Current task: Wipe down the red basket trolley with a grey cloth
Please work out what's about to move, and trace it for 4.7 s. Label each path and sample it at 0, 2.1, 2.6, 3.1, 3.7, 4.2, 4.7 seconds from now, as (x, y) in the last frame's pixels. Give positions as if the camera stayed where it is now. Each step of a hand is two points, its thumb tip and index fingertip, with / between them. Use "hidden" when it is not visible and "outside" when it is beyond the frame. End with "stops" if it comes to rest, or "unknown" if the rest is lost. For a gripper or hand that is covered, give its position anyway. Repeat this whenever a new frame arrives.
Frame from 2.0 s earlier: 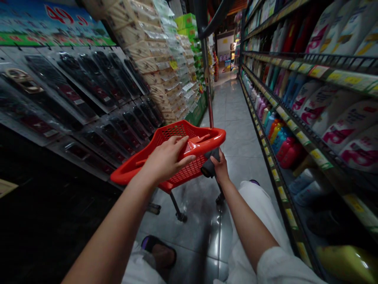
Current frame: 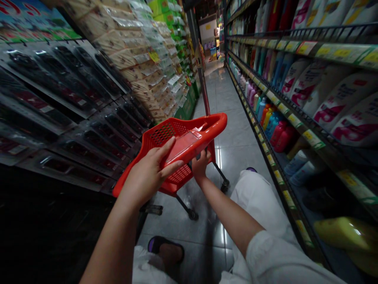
red basket trolley: (177, 153) (174, 153) (172, 152) (173, 150) (172, 148) (171, 148) (173, 145)
grey cloth: (200, 156) hidden (190, 155) (185, 163) (187, 166) (182, 171) (176, 171)
left hand: (184, 160)/(174, 138) (182, 153)/(177, 135) (184, 153)/(178, 134) (184, 146)/(179, 131) (154, 166)/(155, 167) (165, 154)/(165, 165) (169, 150)/(169, 161)

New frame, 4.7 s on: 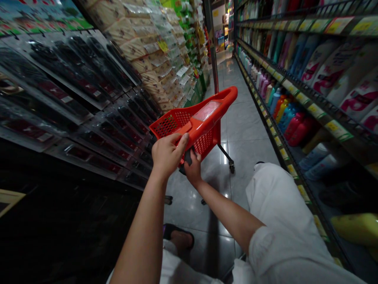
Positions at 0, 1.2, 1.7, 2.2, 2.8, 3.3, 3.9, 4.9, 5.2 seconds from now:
red basket trolley: (190, 131) (187, 134) (186, 136) (182, 141) (181, 142) (180, 140) (183, 137) stops
grey cloth: (187, 160) hidden hidden (166, 180) (165, 179) (170, 178) (176, 177) (215, 146) (219, 139)
left hand: (187, 135)/(185, 148) (187, 144)/(185, 150) (185, 145)/(183, 152) (174, 159)/(179, 150) (176, 158)/(180, 149) (185, 153)/(188, 144) (162, 137)/(180, 142) (179, 140)/(188, 140) (179, 141)/(187, 141)

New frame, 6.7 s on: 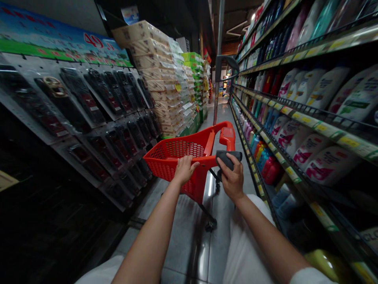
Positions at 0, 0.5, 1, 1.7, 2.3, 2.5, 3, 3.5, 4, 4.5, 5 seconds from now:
red basket trolley: (186, 163) (184, 163) (184, 165) (179, 173) (173, 176) (172, 177) (175, 175) (176, 176) (176, 183) (175, 192) (183, 193)
grey cloth: (228, 159) (214, 176) (226, 157) (233, 147) (222, 156) (212, 165) (204, 160) (218, 147) (213, 156) (205, 175) (211, 180)
left hand: (198, 163)/(195, 161) (197, 164)/(193, 161) (203, 162)/(198, 161) (201, 163)/(201, 166) (203, 164)/(203, 164) (201, 166)/(202, 166) (186, 176)/(179, 187) (188, 177)/(185, 188) (196, 177)/(195, 190) (199, 183)/(203, 186) (160, 176)/(150, 166)
right hand: (226, 171)/(218, 158) (213, 180)/(225, 167) (222, 168)/(216, 153) (231, 156)/(233, 139) (224, 163)/(227, 148) (215, 172)/(210, 158) (206, 169)/(199, 158) (223, 151)/(215, 145) (211, 163)/(204, 156) (210, 182)/(197, 176) (213, 188)/(201, 186)

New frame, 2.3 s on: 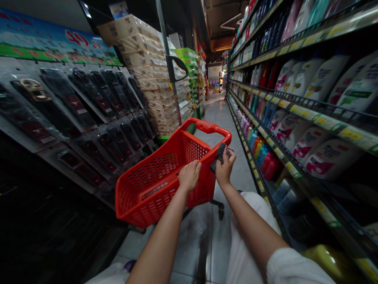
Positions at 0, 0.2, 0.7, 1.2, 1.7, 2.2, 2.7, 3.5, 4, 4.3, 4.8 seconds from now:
red basket trolley: (169, 179) (168, 180) (171, 178) (172, 179) (173, 186) (172, 195) (180, 196) (183, 210) (182, 224) (181, 219) (177, 208)
grey cloth: (220, 155) (209, 165) (201, 161) (215, 146) (210, 156) (202, 176) (208, 181) (208, 172) (201, 146) (204, 135) (195, 130)
left hand: (200, 164)/(200, 165) (198, 166)/(199, 166) (182, 178)/(176, 189) (185, 178)/(182, 190) (193, 179)/(193, 191) (196, 185)/(201, 187) (156, 179)/(145, 169) (144, 196)/(145, 191) (136, 216)/(138, 207) (137, 215)/(139, 205) (137, 189)/(134, 184)
right hand: (221, 162)/(224, 146) (212, 172)/(207, 158) (203, 169)/(195, 158) (220, 150)/(212, 144) (209, 163)/(201, 156) (207, 182)/(195, 177) (211, 189)/(199, 188) (212, 178)/(202, 175) (201, 157)/(198, 145) (207, 142)/(206, 129) (198, 136)/(196, 127)

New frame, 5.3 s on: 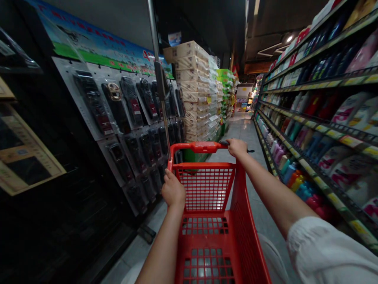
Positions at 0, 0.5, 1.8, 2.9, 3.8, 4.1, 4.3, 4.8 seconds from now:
grey cloth: (226, 143) (194, 146) (213, 143) (224, 145) (243, 164) (231, 157) (223, 166) (181, 166)
right hand: (229, 146)/(225, 144) (195, 150)/(190, 144) (213, 142)/(215, 144) (231, 151)/(220, 152) (245, 176)/(237, 172) (235, 166)/(228, 153) (227, 168)/(224, 167) (181, 170)/(180, 168)

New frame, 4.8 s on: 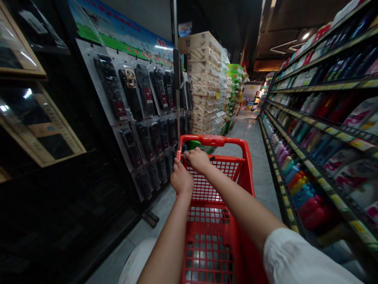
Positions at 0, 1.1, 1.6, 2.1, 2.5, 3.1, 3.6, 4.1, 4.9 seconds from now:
red basket trolley: (211, 215) (211, 215) (212, 213) (213, 207) stops
grey cloth: (190, 155) (226, 158) (241, 148) (228, 137) (202, 135) (187, 142) (205, 135) (189, 137) (205, 136)
right hand: (190, 158)/(188, 157) (229, 164)/(223, 155) (243, 152)/(237, 145) (227, 137)/(229, 138) (199, 136)/(197, 138) (187, 148)/(180, 143) (206, 138)/(202, 134) (192, 137)/(189, 138) (206, 140)/(200, 137)

